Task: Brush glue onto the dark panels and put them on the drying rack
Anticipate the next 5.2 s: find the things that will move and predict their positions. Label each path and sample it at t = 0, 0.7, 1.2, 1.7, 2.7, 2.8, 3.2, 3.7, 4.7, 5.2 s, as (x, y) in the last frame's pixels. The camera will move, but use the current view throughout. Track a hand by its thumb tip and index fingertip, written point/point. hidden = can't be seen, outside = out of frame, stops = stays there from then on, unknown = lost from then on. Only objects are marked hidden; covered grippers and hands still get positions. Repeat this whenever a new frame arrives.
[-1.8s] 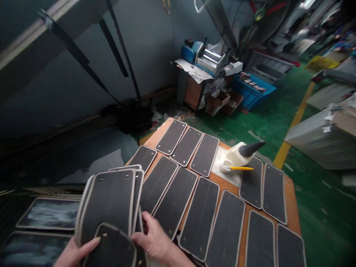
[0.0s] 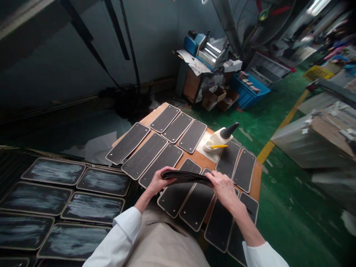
stack of dark panels: (186, 177) (191, 180) (185, 177) (183, 189) (159, 238) (161, 218) (168, 183) stops
dark panel with light edging: hidden hidden hidden hidden (160, 240) (162, 219) (169, 183) stops
left hand: (177, 180)/(176, 170) (178, 186)/(178, 174) (179, 185)/(179, 173) (138, 174)/(149, 157) (137, 200)/(154, 192) (145, 215)/(157, 198) (161, 199)/(161, 191) (168, 195)/(164, 192) (164, 203)/(158, 214) (164, 204)/(157, 215)
right hand: (210, 180)/(205, 178) (205, 185)/(197, 177) unknown

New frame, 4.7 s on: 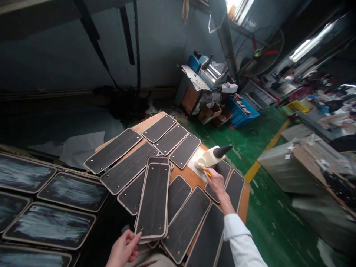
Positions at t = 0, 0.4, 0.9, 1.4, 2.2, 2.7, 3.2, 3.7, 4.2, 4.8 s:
yellow-handled brush: (207, 171) (210, 169) (212, 176) (212, 177) (206, 177) (207, 182) (182, 195) (170, 178) (165, 212) (164, 181)
right hand: (205, 172)/(204, 171) (210, 168)/(210, 167) (214, 175)/(215, 177) (215, 178)/(215, 180) (205, 177)/(203, 173) (208, 186)/(205, 179) (180, 202)/(176, 196) (167, 183)/(164, 177) (163, 220)/(158, 214) (159, 187)/(157, 182)

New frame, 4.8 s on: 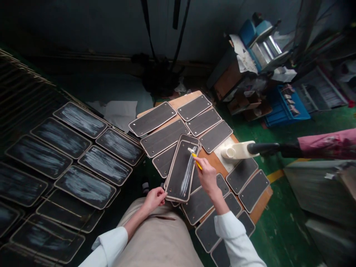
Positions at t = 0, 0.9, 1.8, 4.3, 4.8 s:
dark panel with light edging: (182, 169) (182, 169) (182, 169) (14, 229) (63, 215)
yellow-handled brush: (196, 159) (189, 152) (179, 202) hidden hidden
left hand: (169, 192)/(164, 197) (169, 192)/(164, 197) (169, 193)/(165, 197) outside (63, 246)/(58, 240)
right hand: (196, 164)/(193, 159) (188, 157)/(186, 153) (181, 204)/(176, 201) unknown

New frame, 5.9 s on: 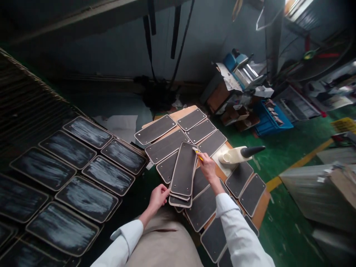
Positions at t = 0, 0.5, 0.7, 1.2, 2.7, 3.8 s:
yellow-handled brush: (199, 155) (191, 201) (197, 186) (190, 172) (186, 155) (205, 176)
left hand: (171, 188)/(167, 193) (171, 188)/(169, 194) (171, 188)/(168, 193) (172, 187)/(169, 193) (171, 188)/(169, 192) (174, 189)/(174, 190)
right hand: (199, 156)/(197, 154) (192, 204)/(188, 201) (196, 187)/(193, 185) (190, 174)/(187, 172) (186, 159)/(184, 156) (211, 180)/(210, 177)

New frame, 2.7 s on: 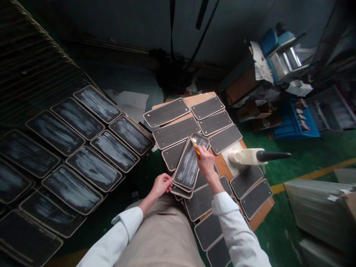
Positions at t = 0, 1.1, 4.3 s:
dark panel with light edging: (191, 162) (193, 161) (43, 214)
yellow-handled brush: (196, 148) (213, 173) (207, 193)
left hand: (175, 178)/(171, 181) (177, 180)/(177, 180) (95, 205)/(95, 206)
right hand: (196, 152)/(194, 148) (220, 180)/(218, 176) (209, 200)/(212, 191)

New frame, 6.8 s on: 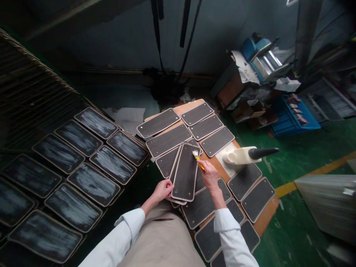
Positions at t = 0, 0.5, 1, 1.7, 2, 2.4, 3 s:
yellow-handled brush: (199, 162) (194, 204) (194, 161) (193, 159) (183, 199) (188, 161) (183, 197)
right hand: (199, 165)/(196, 162) (194, 205)/(191, 201) (195, 166)/(192, 162) (193, 162)/(191, 159) (185, 204)/(180, 202) (189, 162)/(187, 161) (184, 199)/(181, 198)

